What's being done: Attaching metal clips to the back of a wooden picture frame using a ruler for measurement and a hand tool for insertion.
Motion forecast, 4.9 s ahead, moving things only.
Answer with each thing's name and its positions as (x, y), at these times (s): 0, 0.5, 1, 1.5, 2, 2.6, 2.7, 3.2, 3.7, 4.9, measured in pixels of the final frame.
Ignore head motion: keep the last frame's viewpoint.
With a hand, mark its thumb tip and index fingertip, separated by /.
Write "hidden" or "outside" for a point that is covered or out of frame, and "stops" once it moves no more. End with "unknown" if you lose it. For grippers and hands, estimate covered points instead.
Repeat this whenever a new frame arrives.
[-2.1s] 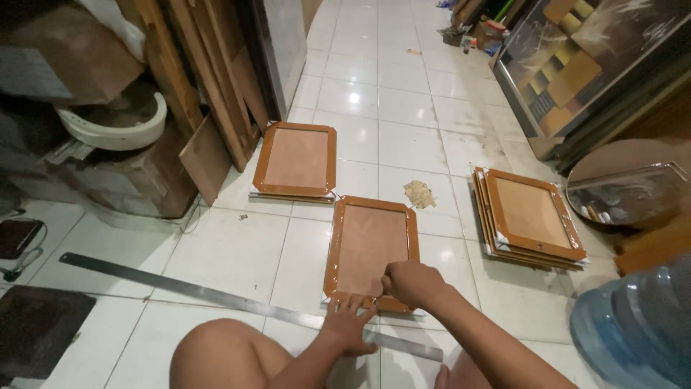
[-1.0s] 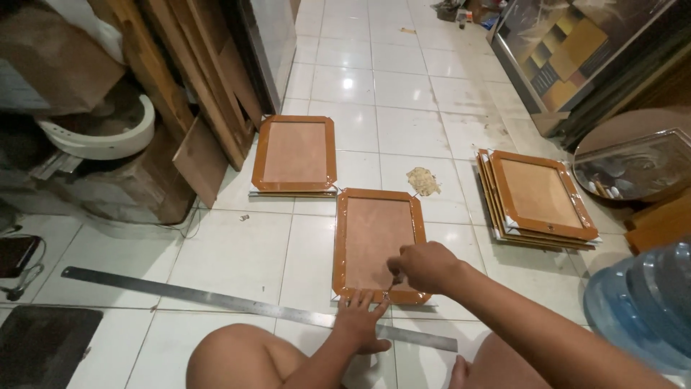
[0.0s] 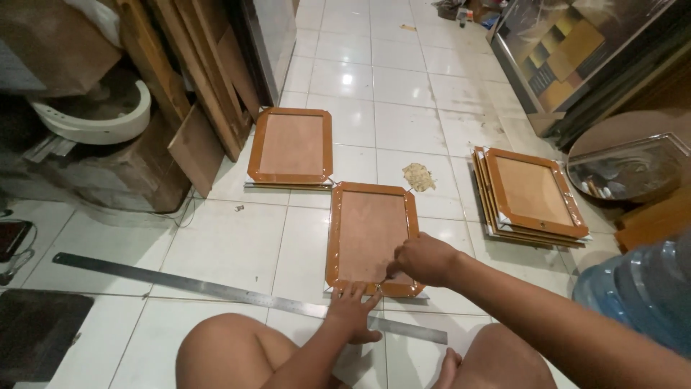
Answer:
right hand: (410, 265)/(389, 275) (390, 265)/(397, 278) (411, 272)/(387, 279) (384, 264)/(399, 267) (393, 277)/(389, 276) (412, 271)/(387, 279) (406, 277)/(383, 277) (386, 275)/(406, 262) (385, 272)/(388, 274) (389, 276)/(394, 285)

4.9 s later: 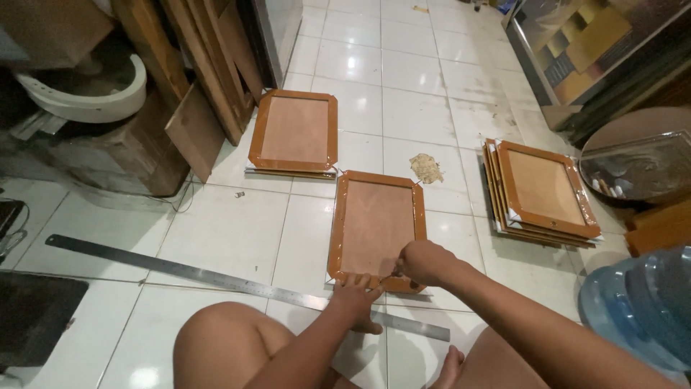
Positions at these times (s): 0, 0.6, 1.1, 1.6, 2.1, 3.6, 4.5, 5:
left hand: (383, 332)/(384, 286) (382, 329)/(382, 286) (383, 329)/(383, 284) (383, 330)/(383, 286) (381, 329)/(384, 284) (379, 327)/(383, 286) (381, 335)/(382, 289) (366, 304)/(378, 288)
right hand: (394, 271)/(399, 281) (389, 271)/(375, 266) (412, 277)/(396, 256) (390, 266)/(393, 267) (419, 273)/(399, 270) (395, 266)/(397, 267) (386, 264)/(389, 262) (409, 288)/(399, 281)

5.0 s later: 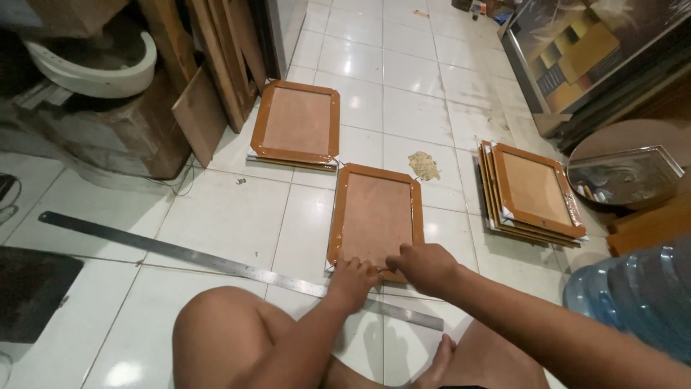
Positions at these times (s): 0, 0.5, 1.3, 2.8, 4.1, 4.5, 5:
left hand: (363, 295)/(375, 280) (365, 280)/(380, 278) (362, 291)/(378, 287) (362, 287)/(381, 287) (364, 282)/(381, 286) stops
right hand: (409, 278)/(399, 271) (394, 268)/(384, 267) (405, 269)/(395, 269) (414, 269)/(409, 276) (402, 256)/(400, 257) (422, 265)/(408, 270) (395, 260)/(396, 258)

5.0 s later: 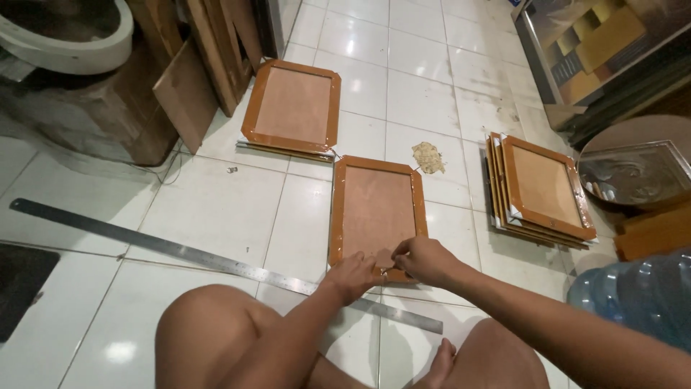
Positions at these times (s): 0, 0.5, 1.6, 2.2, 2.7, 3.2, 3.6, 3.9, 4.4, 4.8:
screwdriver with red and gray handle: (398, 265) (395, 268) (395, 266) (401, 268) (403, 264) (397, 272) (405, 266) (397, 272) (410, 266) (481, 260)
left hand: (363, 279)/(380, 285) (363, 277)/(381, 284) (362, 278)/(378, 281) (361, 280)/(382, 281) (364, 279)/(378, 285) (365, 279)/(381, 285) (359, 279)/(379, 283) (359, 279)/(376, 281) (357, 283)/(378, 280) (315, 245)/(304, 228)
right hand: (396, 260)/(396, 257) (412, 270)/(403, 274) (406, 271)/(393, 269) (426, 270)/(409, 272) (402, 265)/(397, 262) (406, 271)/(392, 274) (405, 265)/(407, 255) (413, 276)/(397, 279) (408, 250)/(401, 258) (469, 286)/(478, 249)

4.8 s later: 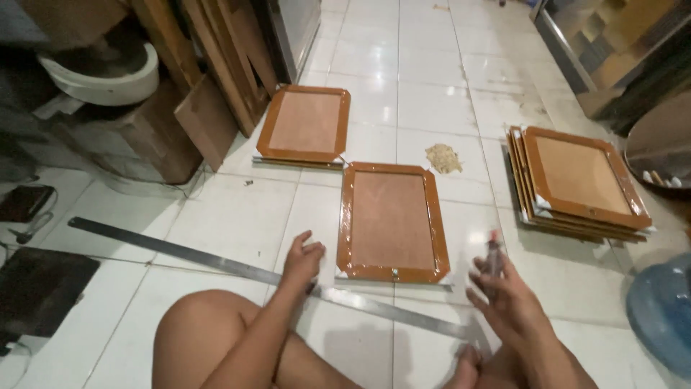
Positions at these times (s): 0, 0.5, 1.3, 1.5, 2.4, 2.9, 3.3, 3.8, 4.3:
long steel ruler: (267, 277) (267, 277) (267, 277) (267, 277) (260, 254) (262, 238) (269, 231) (269, 240) (269, 241)
screwdriver with red and gray handle: (493, 251) (464, 253) (498, 237) (485, 235) (491, 246) (499, 236) (486, 241) (496, 231) (492, 234)
left hand: (320, 247)/(311, 233) (361, 268)/(362, 261) (346, 274)/(346, 240) (333, 264)/(323, 233) (327, 273)/(339, 263) (326, 249)/(326, 241) (322, 234)/(327, 228) (328, 239)/(334, 226) (326, 233)/(332, 227)
right hand: (480, 279)/(491, 240) (443, 276)/(448, 271) (473, 256)/(478, 251) (460, 259)/(463, 254) (481, 278)/(470, 267) (473, 251)/(472, 248) (472, 256)/(474, 256) (480, 248)/(487, 244) (476, 250)/(485, 247)

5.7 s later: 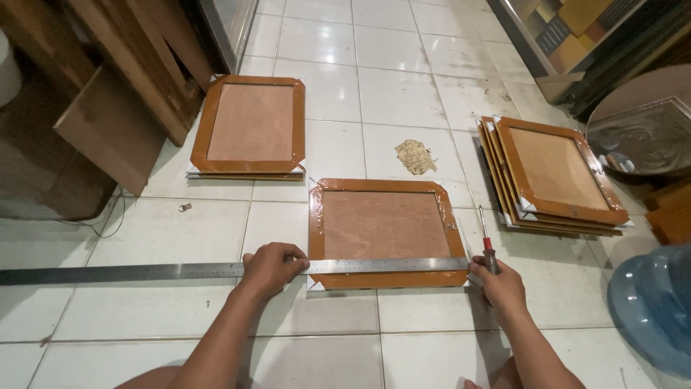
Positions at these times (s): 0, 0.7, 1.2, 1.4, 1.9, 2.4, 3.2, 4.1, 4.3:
screwdriver with red and gray handle: (488, 245) (488, 248) (489, 249) (487, 248) (490, 251) (488, 253) (502, 264) (492, 268) (496, 270)
right hand: (475, 267)/(471, 262) (474, 267)/(472, 264) (475, 269)/(471, 264) (470, 271)/(476, 266) (471, 271)/(477, 265) (470, 269)/(476, 264) (480, 272)/(498, 241) (468, 250)/(479, 256) (466, 248)/(481, 258)

